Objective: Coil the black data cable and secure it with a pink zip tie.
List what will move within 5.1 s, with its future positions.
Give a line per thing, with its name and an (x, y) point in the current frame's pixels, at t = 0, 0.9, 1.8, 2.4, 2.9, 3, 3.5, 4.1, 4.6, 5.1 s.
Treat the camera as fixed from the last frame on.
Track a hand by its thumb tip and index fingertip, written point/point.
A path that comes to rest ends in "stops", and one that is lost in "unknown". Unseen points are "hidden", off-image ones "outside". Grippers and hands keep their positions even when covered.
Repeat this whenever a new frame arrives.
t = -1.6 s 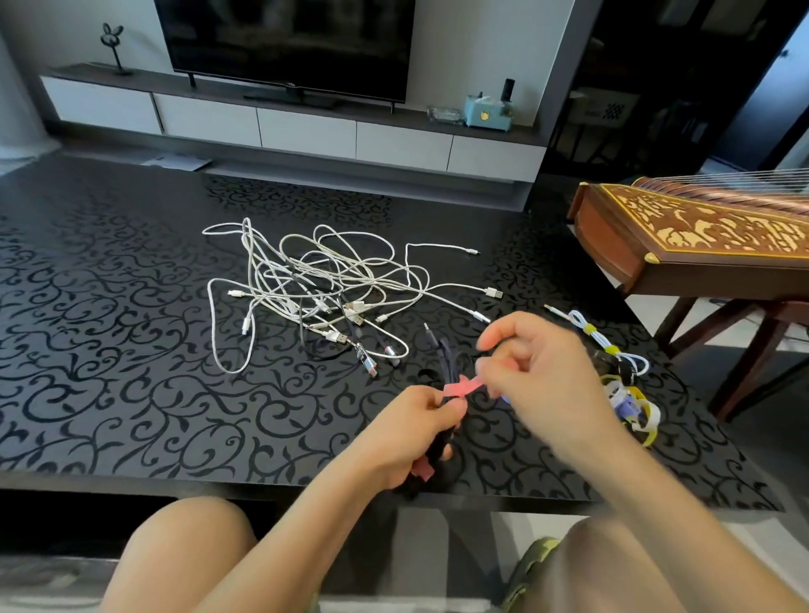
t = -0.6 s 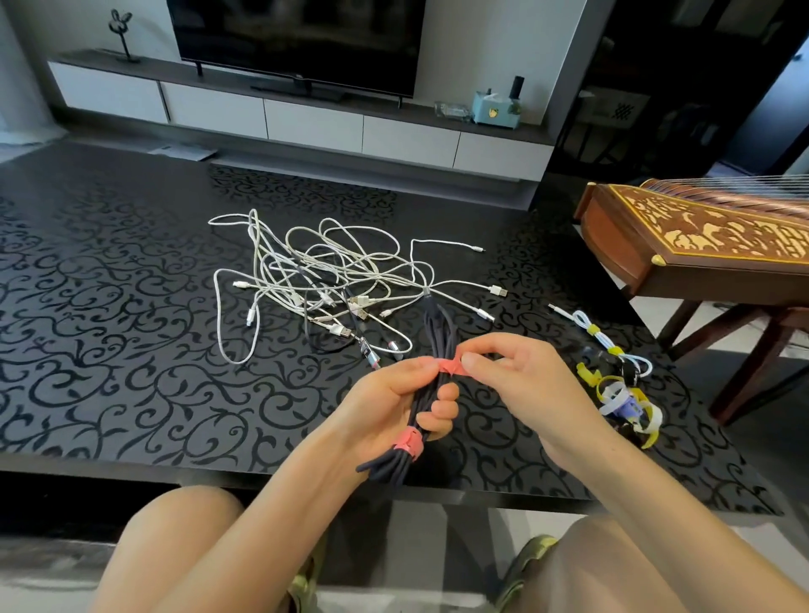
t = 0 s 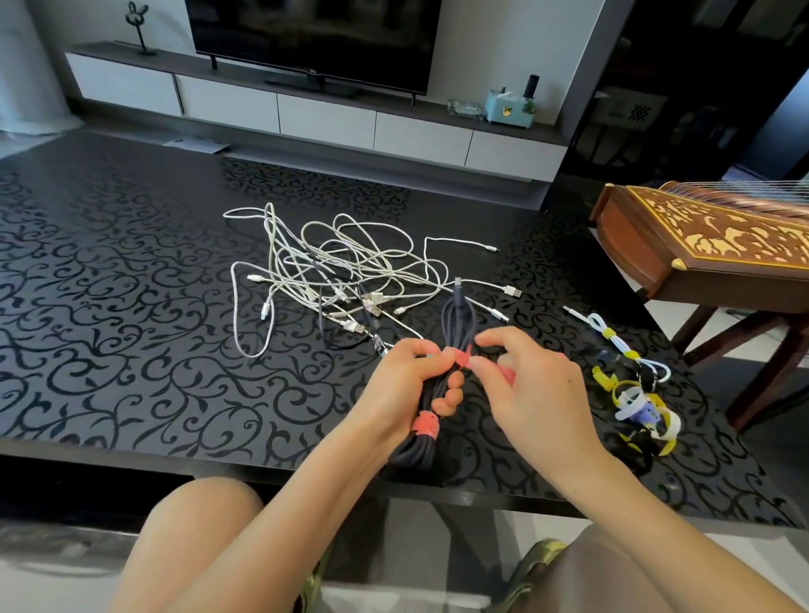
black data cable: (441, 386) (464, 349) (462, 380) (471, 396) (482, 467) (475, 470) (459, 445) (474, 433) (606, 330) (565, 293)
pink cable tie: (459, 359) hidden (481, 360) (498, 367) (507, 442) (498, 436) hidden hidden (598, 365) (591, 339)
left hand: (452, 356)/(452, 353) (468, 350)/(459, 365) (471, 347)/(472, 383) (496, 354)/(500, 393) (520, 450)/(497, 485) (500, 441)/(494, 474) (504, 432)/(495, 450) (477, 409)/(501, 466) (422, 352)/(452, 374) (424, 338)/(434, 339)
right hand: (470, 351)/(469, 345) (477, 353)/(479, 378) (491, 351)/(482, 370) (501, 372)/(495, 385) (500, 410)/(488, 406) (489, 413)/(481, 424) (508, 426)/(487, 404) (496, 428)/(489, 405) (598, 355)/(593, 362) (568, 305)/(578, 303)

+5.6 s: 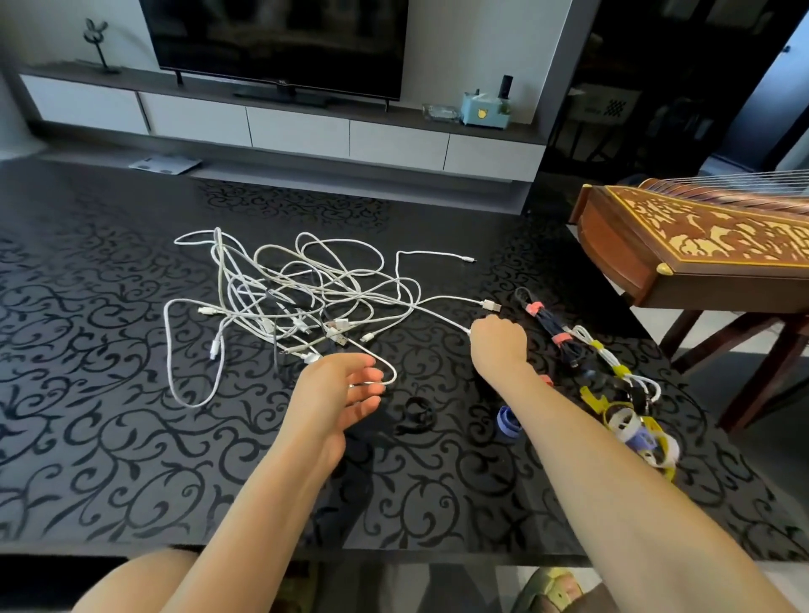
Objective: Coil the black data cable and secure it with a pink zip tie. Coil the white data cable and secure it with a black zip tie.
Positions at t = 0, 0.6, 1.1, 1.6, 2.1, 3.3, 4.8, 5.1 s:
white data cable: (367, 297) (322, 323) outside outside outside outside (426, 323) (474, 303)
left hand: (368, 363)/(376, 362) (289, 252)/(312, 257) outside outside outside outside (310, 60)/(391, 155) (453, 136)/(457, 212)
right hand: (478, 334)/(480, 332) (359, 361)/(372, 365) outside outside outside outside (376, 423)/(325, 425) (441, 349)/(416, 402)

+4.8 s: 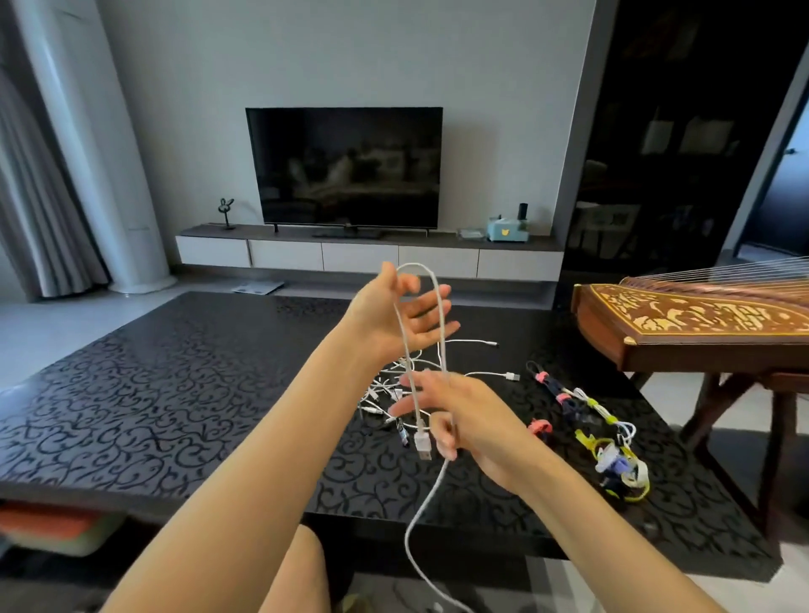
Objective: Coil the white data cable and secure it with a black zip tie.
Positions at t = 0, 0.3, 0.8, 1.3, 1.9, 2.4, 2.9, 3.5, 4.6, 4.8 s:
white data cable: (444, 367) (472, 355) (445, 391) (440, 391) (430, 415) (439, 426) (454, 404) (381, 341) (401, 455) (405, 468)
left hand: (391, 264)/(416, 293) (441, 281)/(450, 308) (422, 321)/(460, 337) (375, 275)/(403, 293) (453, 293)/(448, 355) (467, 446)/(486, 419) (481, 364)/(477, 388) (380, 267)/(385, 283) (469, 434)/(452, 449) (479, 468)/(454, 479)
right hand: (413, 371)/(396, 383) (442, 363)/(431, 382) (428, 416)/(414, 444) (437, 437)/(429, 453) (456, 357)/(457, 364) (448, 340)/(469, 341) (467, 308)/(475, 312) (417, 446)/(398, 469) (477, 432)/(442, 386) (464, 467)/(447, 429)

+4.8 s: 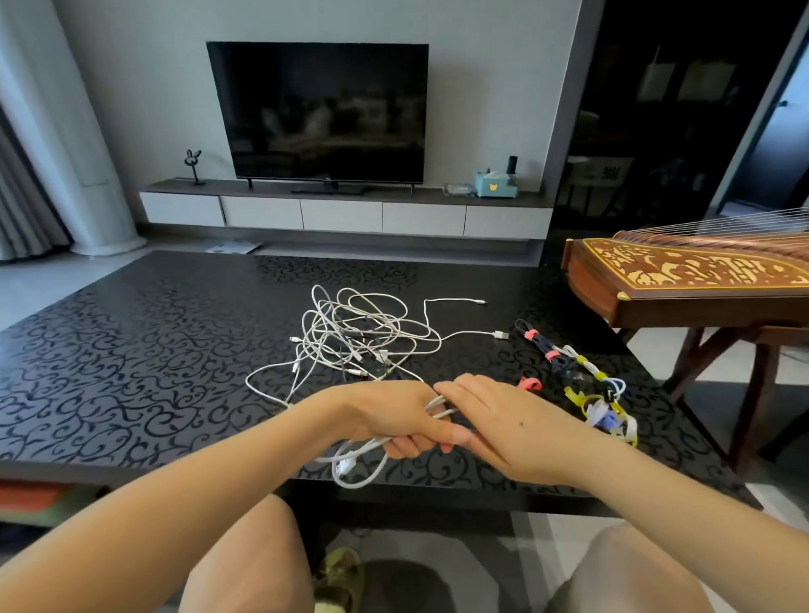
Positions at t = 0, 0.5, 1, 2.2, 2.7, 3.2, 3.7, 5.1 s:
white data cable: (392, 434) (424, 495) (375, 406) (422, 403) (436, 371) (427, 379) (448, 400) (450, 415)
black cable tie: (437, 406) (437, 406) (437, 406) (486, 327) (463, 355) (440, 383) (456, 401) (461, 399)
left hand: (471, 432)/(445, 444) (454, 458)/(448, 474) (389, 378)/(389, 380) (438, 352)/(441, 377) (428, 352)/(427, 393) (425, 352)/(431, 366) (453, 381)/(454, 394) (450, 398)/(446, 411)
right hand: (455, 430)/(437, 391) (482, 461)/(472, 465) (454, 391)/(450, 378) (483, 330)/(475, 336) (437, 361)/(443, 384) (450, 397)/(449, 398) (469, 372)/(469, 374) (460, 365)/(457, 371)

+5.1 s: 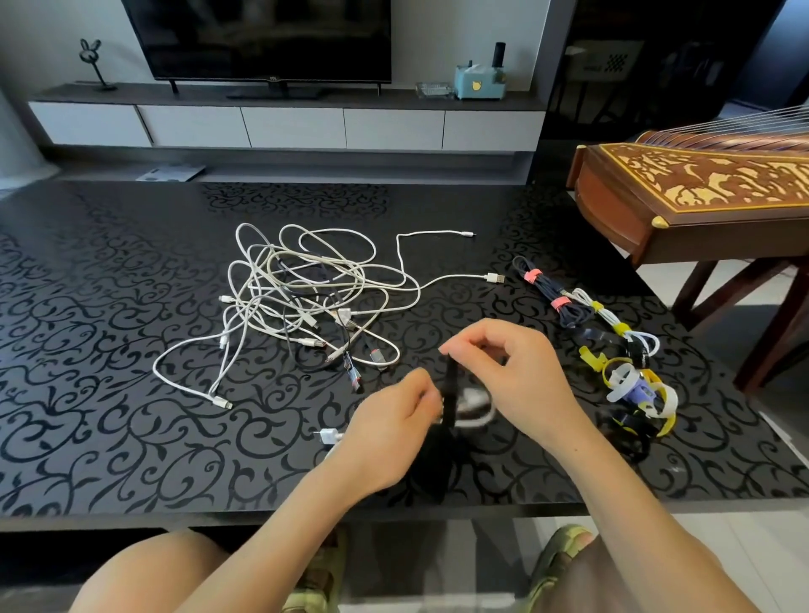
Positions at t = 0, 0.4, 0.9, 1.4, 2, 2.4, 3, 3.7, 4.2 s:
white data cable: (436, 415) (429, 435) (420, 436) (424, 433) (432, 430) (402, 426) (375, 432) (371, 415) (403, 410)
black cable tie: (451, 389) (474, 397) (479, 398) (467, 394) (455, 391) (442, 361) (416, 399) (405, 355) (425, 372)
left hand: (435, 387)/(430, 410) (463, 403)/(452, 423) (486, 431)/(470, 417) (475, 421)/(470, 414) (432, 378)/(432, 387) (430, 356)/(418, 367) (401, 373)/(396, 378) (401, 347)/(423, 357) (419, 348)/(428, 374)
right hand: (449, 343)/(444, 352) (467, 314)/(468, 334) (480, 346)/(488, 363) (481, 367)/(487, 374) (479, 365)/(465, 364) (480, 364)/(470, 365) (433, 459)/(440, 472) (411, 365)/(396, 369) (425, 364)/(412, 372)

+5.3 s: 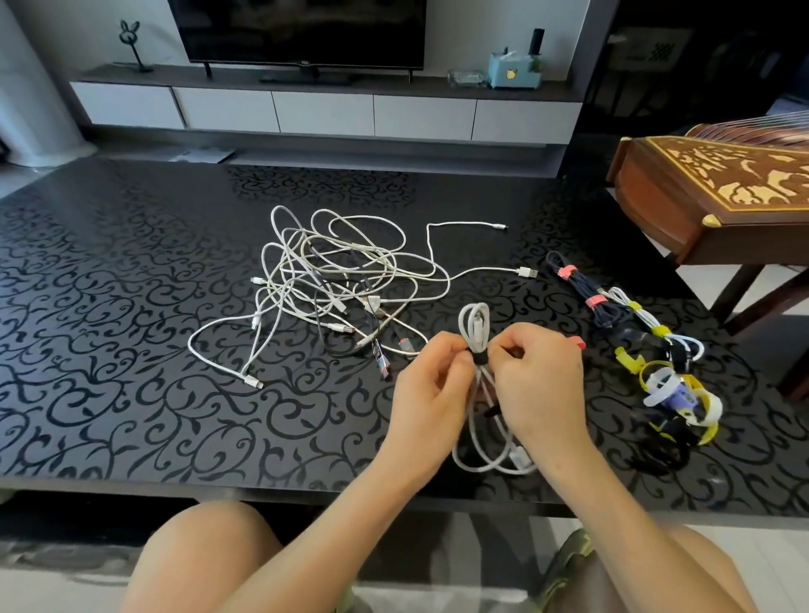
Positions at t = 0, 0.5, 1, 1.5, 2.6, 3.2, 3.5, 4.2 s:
white data cable: (482, 386) (459, 378) (412, 405) (438, 402) (432, 388) (430, 408) (422, 401) (474, 345)
black cable tie: (480, 358) (474, 347) (515, 373) (478, 362) hidden (469, 349) (452, 340) hidden
left hand: (460, 352)/(481, 363) (473, 358)/(477, 359) (470, 372)/(464, 381) (485, 359)/(471, 378) (453, 368)/(455, 375) (474, 356)/(472, 354) (440, 341)/(448, 347) (461, 366)/(464, 341)
right hand: (494, 347)/(486, 365) (481, 351)/(479, 378) (489, 352)/(477, 375) (521, 339)/(490, 314) (480, 340)/(466, 385) (473, 345)/(452, 319) (462, 342)/(451, 350) (478, 321)/(463, 351)

